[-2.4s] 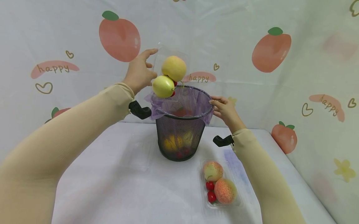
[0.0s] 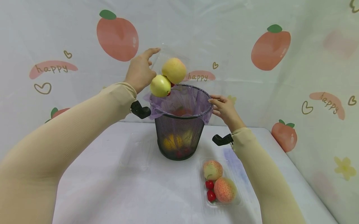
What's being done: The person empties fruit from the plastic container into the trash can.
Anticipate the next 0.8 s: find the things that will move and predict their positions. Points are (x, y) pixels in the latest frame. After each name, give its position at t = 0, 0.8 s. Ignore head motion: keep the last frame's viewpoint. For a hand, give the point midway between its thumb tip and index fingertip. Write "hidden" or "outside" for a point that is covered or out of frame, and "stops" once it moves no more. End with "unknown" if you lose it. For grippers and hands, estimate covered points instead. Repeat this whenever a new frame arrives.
clear plastic container: (170, 72) (164, 65)
left hand: (152, 59) (145, 52)

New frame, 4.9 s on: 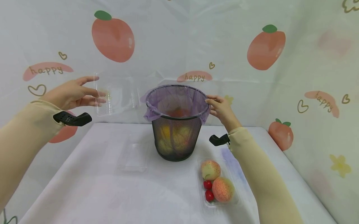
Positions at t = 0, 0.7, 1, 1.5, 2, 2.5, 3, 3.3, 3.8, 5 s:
clear plastic container: (117, 95) (107, 115) (106, 124) (105, 138) (105, 150) (103, 155) (104, 157) stops
left hand: (96, 85) (86, 107) (86, 117) (86, 129) (88, 138) (83, 144) (85, 148) (86, 149) (87, 151) (84, 148)

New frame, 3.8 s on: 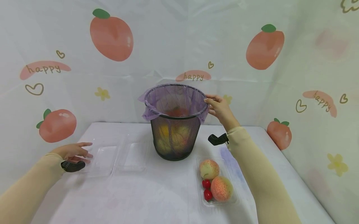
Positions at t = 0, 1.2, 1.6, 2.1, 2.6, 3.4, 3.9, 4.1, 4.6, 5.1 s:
left hand: (85, 151) (82, 148) (78, 147) (78, 137) (89, 134) (123, 142) (143, 153) (151, 159) (169, 173) (186, 178)

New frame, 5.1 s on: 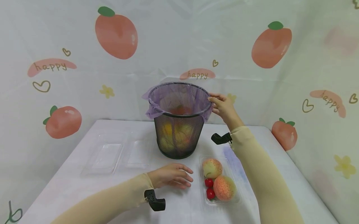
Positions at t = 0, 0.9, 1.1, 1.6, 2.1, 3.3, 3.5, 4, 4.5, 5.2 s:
clear plastic container with peaches and cherries: (219, 183) (219, 183) (219, 183) (219, 183) (218, 183) (207, 185) (205, 184) (199, 184) (190, 182) (173, 177)
left hand: (189, 176) (202, 178) (203, 179) (204, 178) (203, 176) (191, 174) (188, 173) (181, 172) (172, 170) (155, 166)

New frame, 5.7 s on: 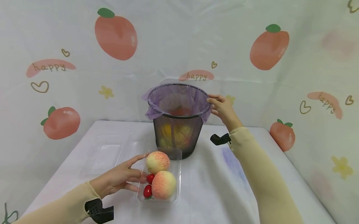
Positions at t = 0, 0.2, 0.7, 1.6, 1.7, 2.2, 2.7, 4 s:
clear plastic container with peaches and cherries: (159, 175) (153, 173) (142, 166) (116, 142) (113, 137) (107, 111) (119, 89) (154, 73)
left hand: (142, 166) (137, 164) (125, 158) (96, 133) (92, 129) (83, 101) (95, 76) (135, 61)

